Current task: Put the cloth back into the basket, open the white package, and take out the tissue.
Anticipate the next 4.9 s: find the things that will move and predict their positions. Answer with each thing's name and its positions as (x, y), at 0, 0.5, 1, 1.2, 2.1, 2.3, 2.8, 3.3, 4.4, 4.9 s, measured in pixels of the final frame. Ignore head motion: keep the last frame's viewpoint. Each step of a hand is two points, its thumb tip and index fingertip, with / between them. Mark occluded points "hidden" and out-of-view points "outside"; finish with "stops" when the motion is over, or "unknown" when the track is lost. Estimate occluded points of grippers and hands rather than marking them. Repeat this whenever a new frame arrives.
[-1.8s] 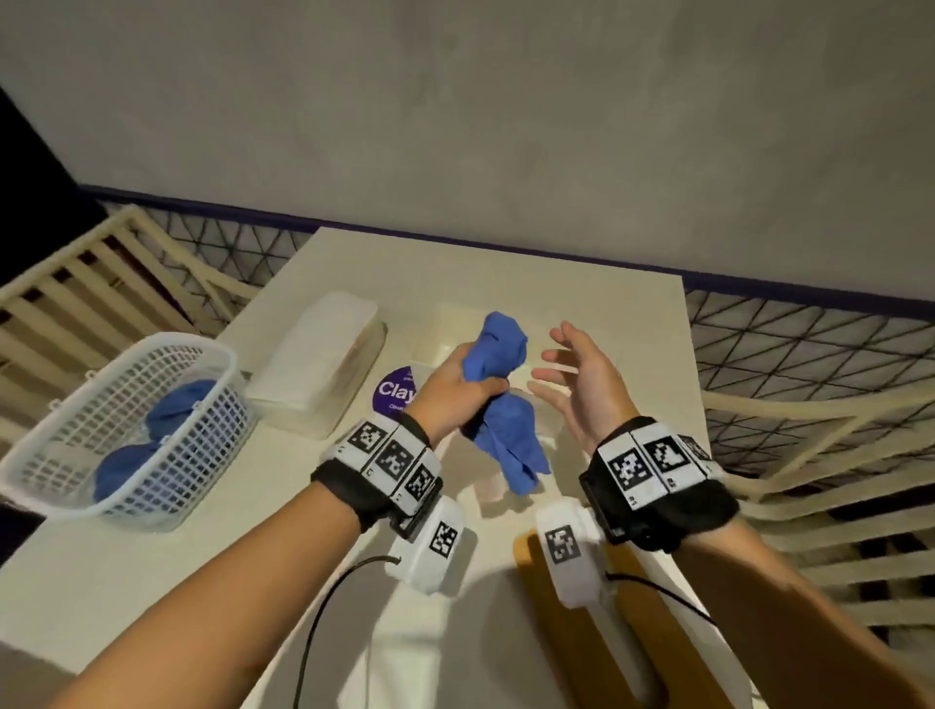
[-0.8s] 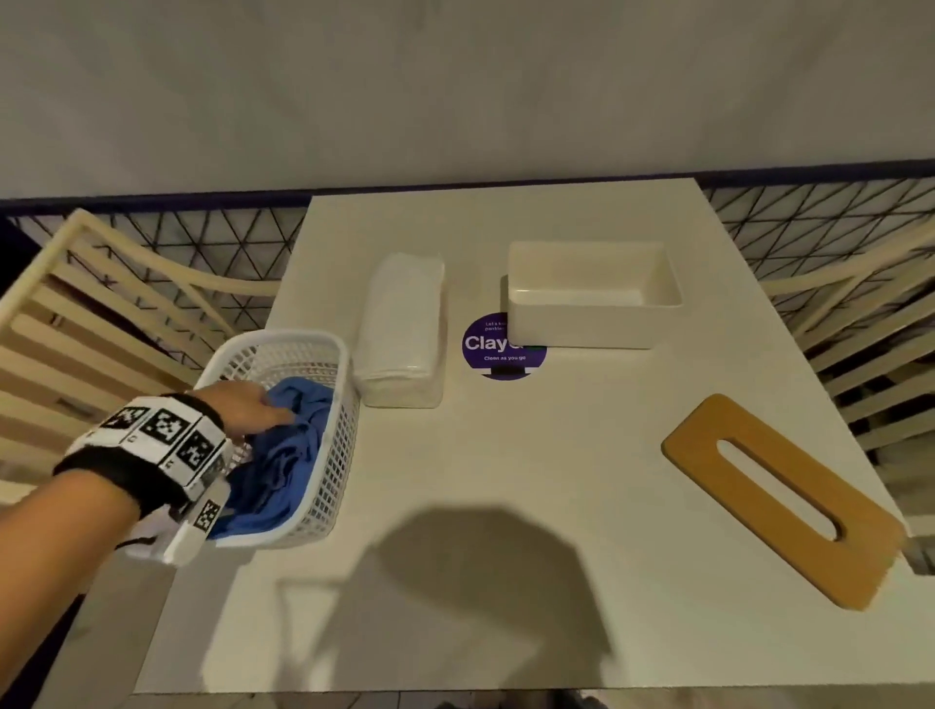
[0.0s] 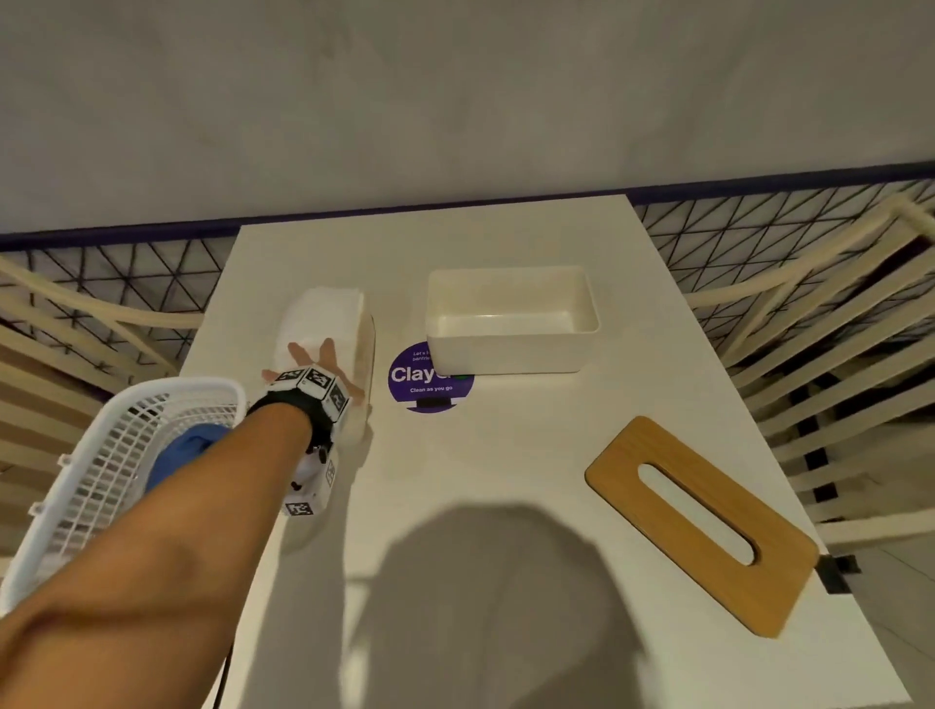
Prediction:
clear plastic tissue package: hidden hidden hidden (449, 476) (419, 443) (426, 436) (452, 488) (476, 530) (458, 542) (456, 535)
white tissue stack: hidden hidden hidden (455, 453) (435, 455) (443, 458) (461, 496) (479, 525) (460, 521) (453, 513)

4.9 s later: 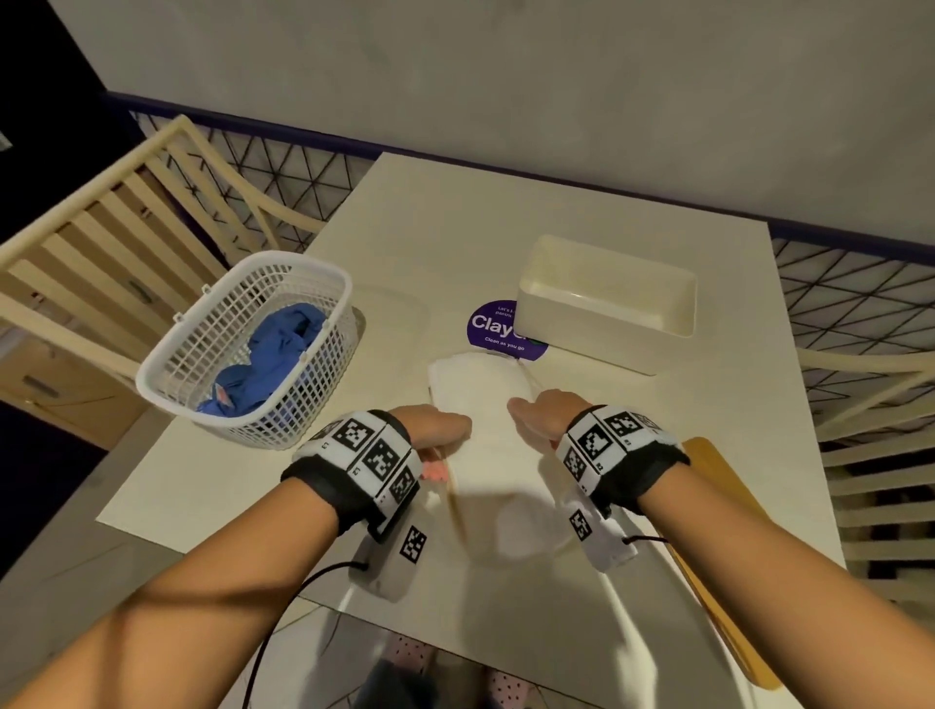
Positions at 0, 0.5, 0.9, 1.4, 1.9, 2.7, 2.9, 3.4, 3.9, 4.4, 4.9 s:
clear plastic tissue package: (497, 453) (497, 455) (501, 458) (510, 456) (513, 475) stops
white tissue stack: (494, 446) (494, 450) (497, 448) (501, 443) stops
left hand: (463, 436)/(452, 452) (447, 426)/(442, 443) (481, 425)/(481, 433) (482, 409)/(474, 421) (509, 399)/(495, 411) (501, 383)/(496, 402) (499, 385)/(498, 394) (499, 384)/(506, 388) (513, 366)/(483, 345) (515, 365)/(508, 348) (517, 395)/(520, 383)
right hand: (516, 398)/(536, 419) (500, 404)/(530, 412) (506, 405)/(530, 418) (509, 404)/(537, 418) (518, 401)/(529, 420) (520, 387)/(513, 404) (525, 392)/(518, 393) (524, 394)/(512, 381) (523, 382)/(509, 369) (513, 394)/(508, 367) (509, 413)/(519, 355)

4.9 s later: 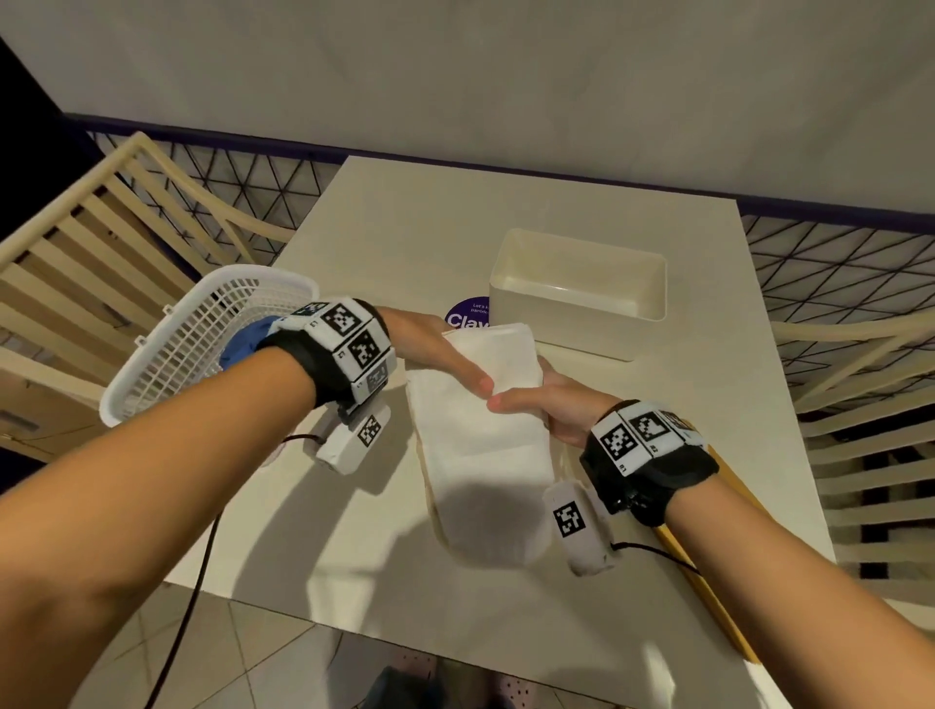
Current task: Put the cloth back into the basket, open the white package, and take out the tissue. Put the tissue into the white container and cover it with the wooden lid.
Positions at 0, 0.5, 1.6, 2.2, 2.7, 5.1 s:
white tissue stack: (482, 439) (474, 379) (650, 209) (586, 256) (577, 284) (575, 291)
left hand: (487, 394)/(491, 381) (471, 329)/(469, 313) (592, 165)/(569, 190) (536, 242)/(503, 256) (528, 277)/(514, 281) (466, 439)/(450, 441)
right hand: (480, 412)/(491, 352) (511, 403)/(492, 384) (702, 210)/(700, 236) (629, 253)/(644, 272) (604, 298)/(625, 305) (494, 414)/(514, 429)

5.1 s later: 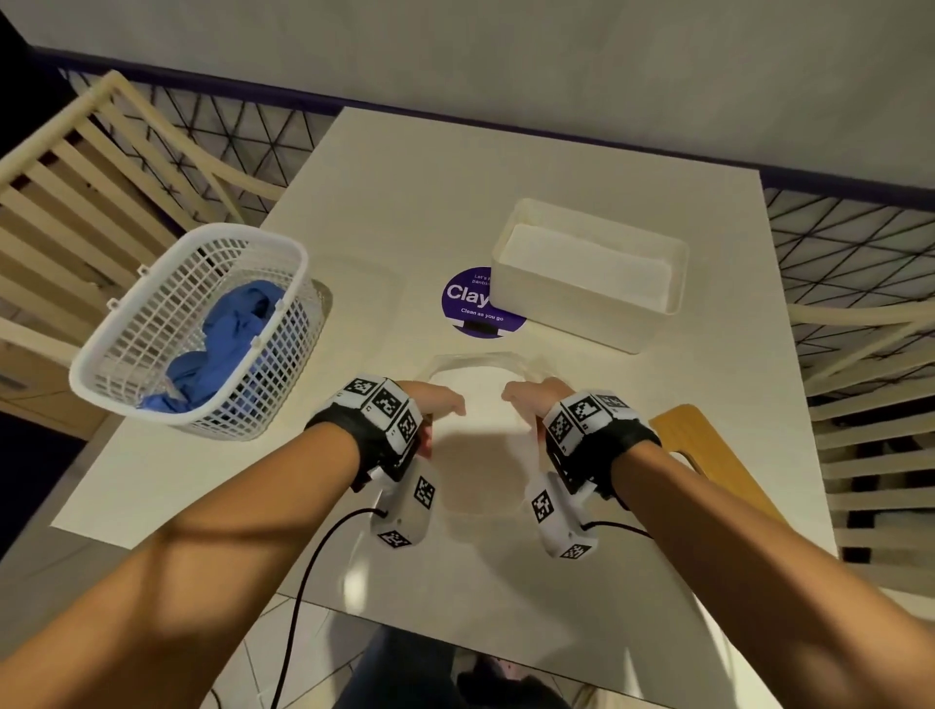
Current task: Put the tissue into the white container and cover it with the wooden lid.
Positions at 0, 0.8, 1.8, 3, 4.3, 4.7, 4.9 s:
white rectangular container: (587, 278) (587, 278) (587, 278) (587, 278) (587, 278) (562, 298) (562, 299)
white tissue stack: (481, 436) (486, 429) (467, 430) (607, 216) (584, 256) (510, 235) (510, 235)
slotted wooden lid: (713, 468) (713, 468) (713, 468) (713, 468) (713, 468) (695, 508) (713, 498)
left hand: (463, 418)/(446, 419) (464, 416)/(478, 400) (494, 378)/(480, 367) (538, 198)/(528, 206) (541, 277)/(532, 263) (505, 306)/(470, 253) (513, 302)/(491, 272)
right hand: (494, 393)/(514, 410) (481, 364)/(491, 366) (459, 421)/(468, 365) (659, 242)/(662, 251) (611, 286)/(614, 263) (648, 465)/(676, 448) (640, 508)/(669, 463)

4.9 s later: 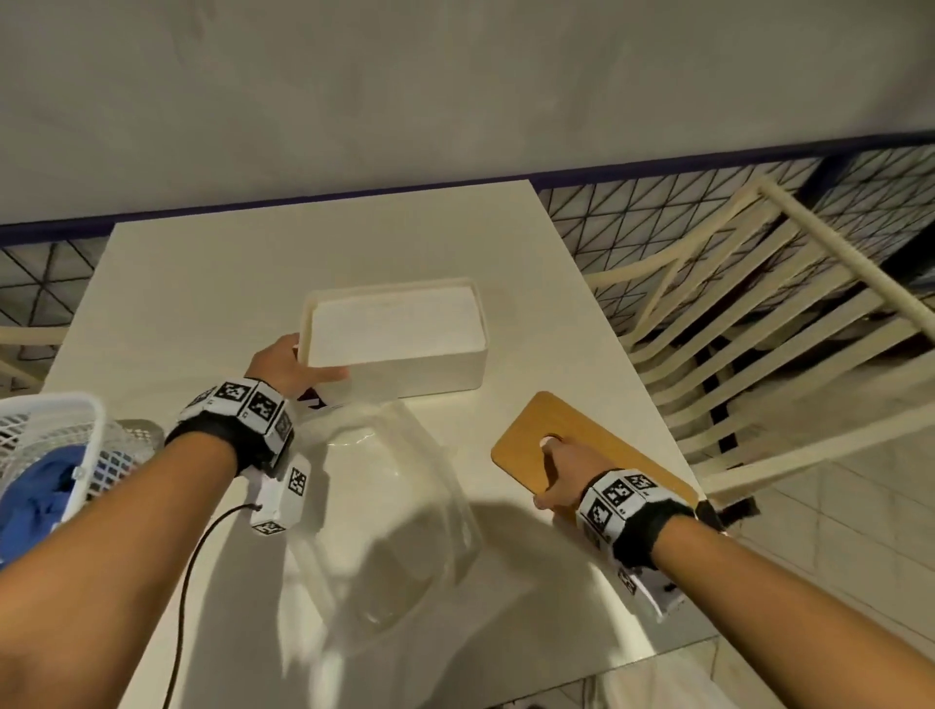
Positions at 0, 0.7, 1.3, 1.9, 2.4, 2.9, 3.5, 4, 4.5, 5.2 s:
white rectangular container: (394, 348) (384, 373) (362, 386) (369, 390) (420, 381) (420, 381) (420, 381) (429, 382) (436, 385) (428, 388)
slotted wooden lid: (584, 465) (367, 289) (351, 308) (365, 309) (377, 312) (394, 313) (398, 315) stops
left hand: (350, 368)/(322, 346) (331, 380)/(311, 342) (327, 386)/(314, 343) (327, 383)/(311, 321) (377, 326)/(333, 278) (405, 343)/(349, 291) (407, 342)/(348, 290) (398, 318)/(381, 332) (404, 318)/(388, 345) (392, 309)/(390, 336)
right hand: (534, 503)/(545, 450) (369, 347)/(348, 300) (365, 370)/(350, 334) (366, 374)/(358, 340) (433, 273)/(442, 254) (456, 296)/(455, 274) (455, 296)/(453, 271) (457, 298)/(481, 295) (458, 294)/(472, 308) (458, 294)/(473, 307)

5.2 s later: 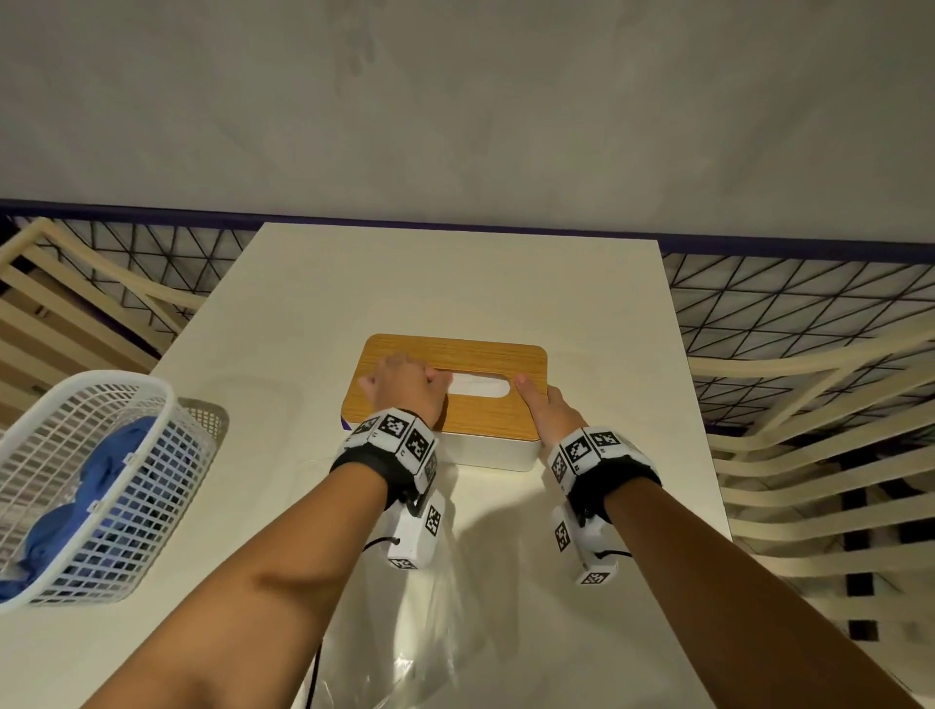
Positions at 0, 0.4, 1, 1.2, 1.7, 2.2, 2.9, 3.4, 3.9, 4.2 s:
white tissue stack: (478, 386) (478, 386) (478, 386) (478, 386) (478, 386) (478, 386) (478, 386) (478, 386) (478, 386) (447, 380)
left hand: (446, 368)/(439, 394) (443, 360)/(435, 379) (456, 378)/(445, 387) (454, 380)/(448, 385) (431, 372)/(435, 364) (437, 380)/(436, 381) (427, 378)/(427, 375) (442, 386)/(447, 377) (437, 373)/(432, 369) (426, 354)/(430, 356)
right hand: (519, 370)/(540, 381) (517, 371)/(539, 380) (514, 373)/(538, 337) (483, 369)/(475, 369) (466, 381)/(461, 382) (466, 385)/(464, 391) (458, 392)/(463, 391) (481, 375)/(471, 383) (479, 372)/(475, 380) (464, 372)/(464, 369)

